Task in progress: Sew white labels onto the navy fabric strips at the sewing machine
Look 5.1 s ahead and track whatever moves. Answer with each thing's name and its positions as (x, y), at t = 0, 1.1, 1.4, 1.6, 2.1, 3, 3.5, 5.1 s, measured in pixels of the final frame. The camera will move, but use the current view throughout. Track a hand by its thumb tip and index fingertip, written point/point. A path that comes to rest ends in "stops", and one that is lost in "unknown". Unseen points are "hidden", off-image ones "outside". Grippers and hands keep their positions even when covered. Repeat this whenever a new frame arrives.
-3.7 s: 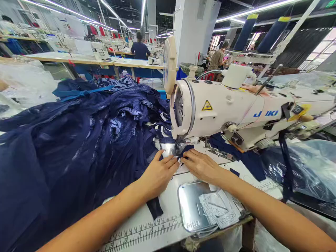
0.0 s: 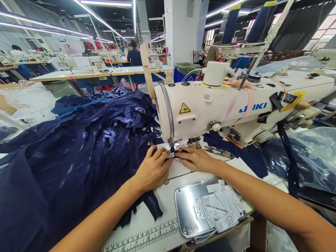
navy fabric strap: (172, 153) (174, 153) (174, 153) (174, 152) (174, 152) (166, 148) (163, 147) (168, 147)
left hand: (168, 167)/(174, 160) (167, 162)/(173, 159) (165, 162)/(174, 159) (164, 162)/(174, 158) (164, 161)/(173, 157) (164, 155)/(167, 153) (160, 155)/(163, 154) (163, 155)/(168, 155)
right hand: (181, 161)/(175, 156) (184, 158)/(178, 158) (185, 156)/(177, 157) (185, 156)/(177, 157) (184, 157)/(176, 156) (182, 153)/(181, 150) (182, 156)/(180, 149) unknown

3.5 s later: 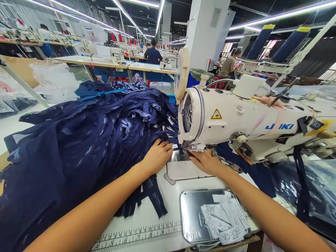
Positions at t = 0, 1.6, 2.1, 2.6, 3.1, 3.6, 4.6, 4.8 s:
pile of navy garments: (100, 143) (100, 143) (100, 143) (100, 143) (100, 143) (100, 143) (97, 131) (97, 133)
navy fabric strap: (173, 146) (178, 147) (178, 147) (179, 148) (179, 148) (163, 138) hidden hidden
left hand: (169, 153)/(172, 153) (173, 154)/(178, 155) (175, 155)/(179, 155) (176, 154)/(180, 154) (175, 153)/(179, 152) (159, 147)/(161, 148) (131, 164)/(130, 168) (138, 161)/(136, 166)

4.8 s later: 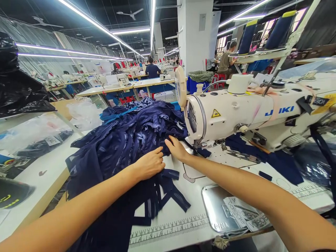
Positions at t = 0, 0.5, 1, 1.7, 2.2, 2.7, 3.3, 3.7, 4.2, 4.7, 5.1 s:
pile of navy garments: (125, 146) (125, 155) (135, 148) (103, 203) (103, 203) (103, 203) (133, 158) (136, 167) (135, 173) (131, 165) (123, 167)
left hand: (159, 164)/(158, 169) (186, 202)/(194, 212) (182, 168)/(188, 169) (200, 230)/(205, 214) outside unknown
right hand: (165, 140)/(167, 136) (165, 138)/(167, 139) (188, 162)/(185, 161) (214, 160)/(208, 154) unknown

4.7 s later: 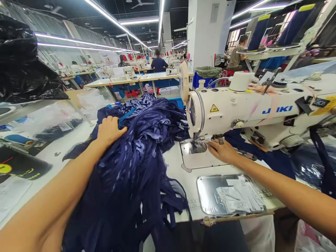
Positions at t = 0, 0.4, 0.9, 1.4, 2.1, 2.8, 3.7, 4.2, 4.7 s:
pile of navy garments: (134, 154) (126, 149) (123, 143) stops
navy fabric strap: hidden hidden hidden (203, 135) (211, 160) (204, 161) (183, 163) stops
white label: hidden hidden hidden hidden (255, 185) (243, 185) (231, 169) (220, 163) (223, 167)
left hand: (127, 126)/(118, 120) (165, 169)/(164, 172) (164, 176)/(167, 182) (199, 146)/(201, 144) (208, 160)/(204, 162) (204, 164)/(199, 163) (231, 169)/(228, 167) (222, 167)/(217, 168) (223, 170)/(219, 173)
right hand: (210, 147)/(207, 146) (211, 146)/(208, 144) (210, 143)/(209, 142) (228, 149)/(227, 150) (253, 185)/(254, 185) (255, 188)/(246, 186) (236, 167)/(235, 170) (231, 162)/(226, 156) (231, 161)/(227, 165)

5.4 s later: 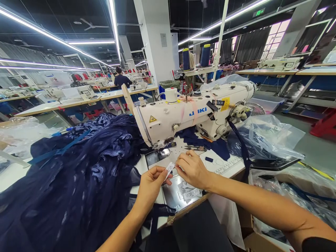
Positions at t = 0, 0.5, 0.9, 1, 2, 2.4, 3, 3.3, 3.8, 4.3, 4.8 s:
white label: (170, 168) (167, 169) (170, 159) (170, 159) (168, 160) (169, 160) (170, 158) (170, 159) (170, 159) (170, 161) (168, 156)
left hand: (170, 170)/(169, 174) (168, 172)/(167, 176) (167, 160)/(170, 162) (166, 160)/(169, 161) (166, 164)/(169, 159) (167, 164)/(172, 159) (168, 163)/(174, 159) (165, 163)/(169, 158) (167, 165)/(166, 152) (169, 161)/(171, 164) (169, 157)/(167, 161)
right hand: (177, 166)/(177, 170) (185, 156)/(188, 163) (173, 161)/(172, 158) (173, 159)/(172, 160) (172, 159)/(171, 160) (172, 159)/(172, 160) (173, 158)/(172, 160) (174, 157)/(174, 159) (175, 156)/(175, 158) (172, 160)/(173, 162) (169, 156)/(171, 156)

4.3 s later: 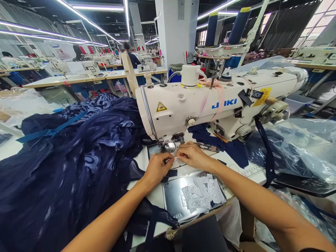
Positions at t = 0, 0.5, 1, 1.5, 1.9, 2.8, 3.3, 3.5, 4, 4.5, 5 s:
navy fabric strap: (172, 173) (172, 173) (170, 175) (154, 158) (152, 164) (150, 173) (152, 173) (152, 174) (167, 157) (164, 162) (164, 162)
white label: (175, 158) (173, 154) (184, 141) (176, 149) (178, 166) (153, 173) (155, 173) (158, 175) hidden hidden hidden
small navy fabric piece: hidden hidden hidden hidden hidden hidden hidden hidden hidden (177, 151) (172, 156)
left hand: (174, 159)/(176, 162) (174, 155)/(172, 159) (163, 172)/(165, 173) (152, 166)/(151, 169) (156, 173)/(154, 174) (156, 177)/(156, 177) (160, 179)/(159, 178) (159, 177)/(158, 179) (164, 160)/(164, 164) (164, 165)/(161, 169) (163, 165)/(161, 170)
right hand: (178, 157)/(178, 160) (175, 154)/(176, 153) (185, 141)/(188, 144) (183, 147)/(184, 149) (183, 163)/(186, 163) (156, 170)/(158, 172) (156, 174)/(160, 174) (172, 165)/(172, 164) (203, 136)/(201, 136) (183, 145)/(182, 144) (173, 156)/(175, 159)

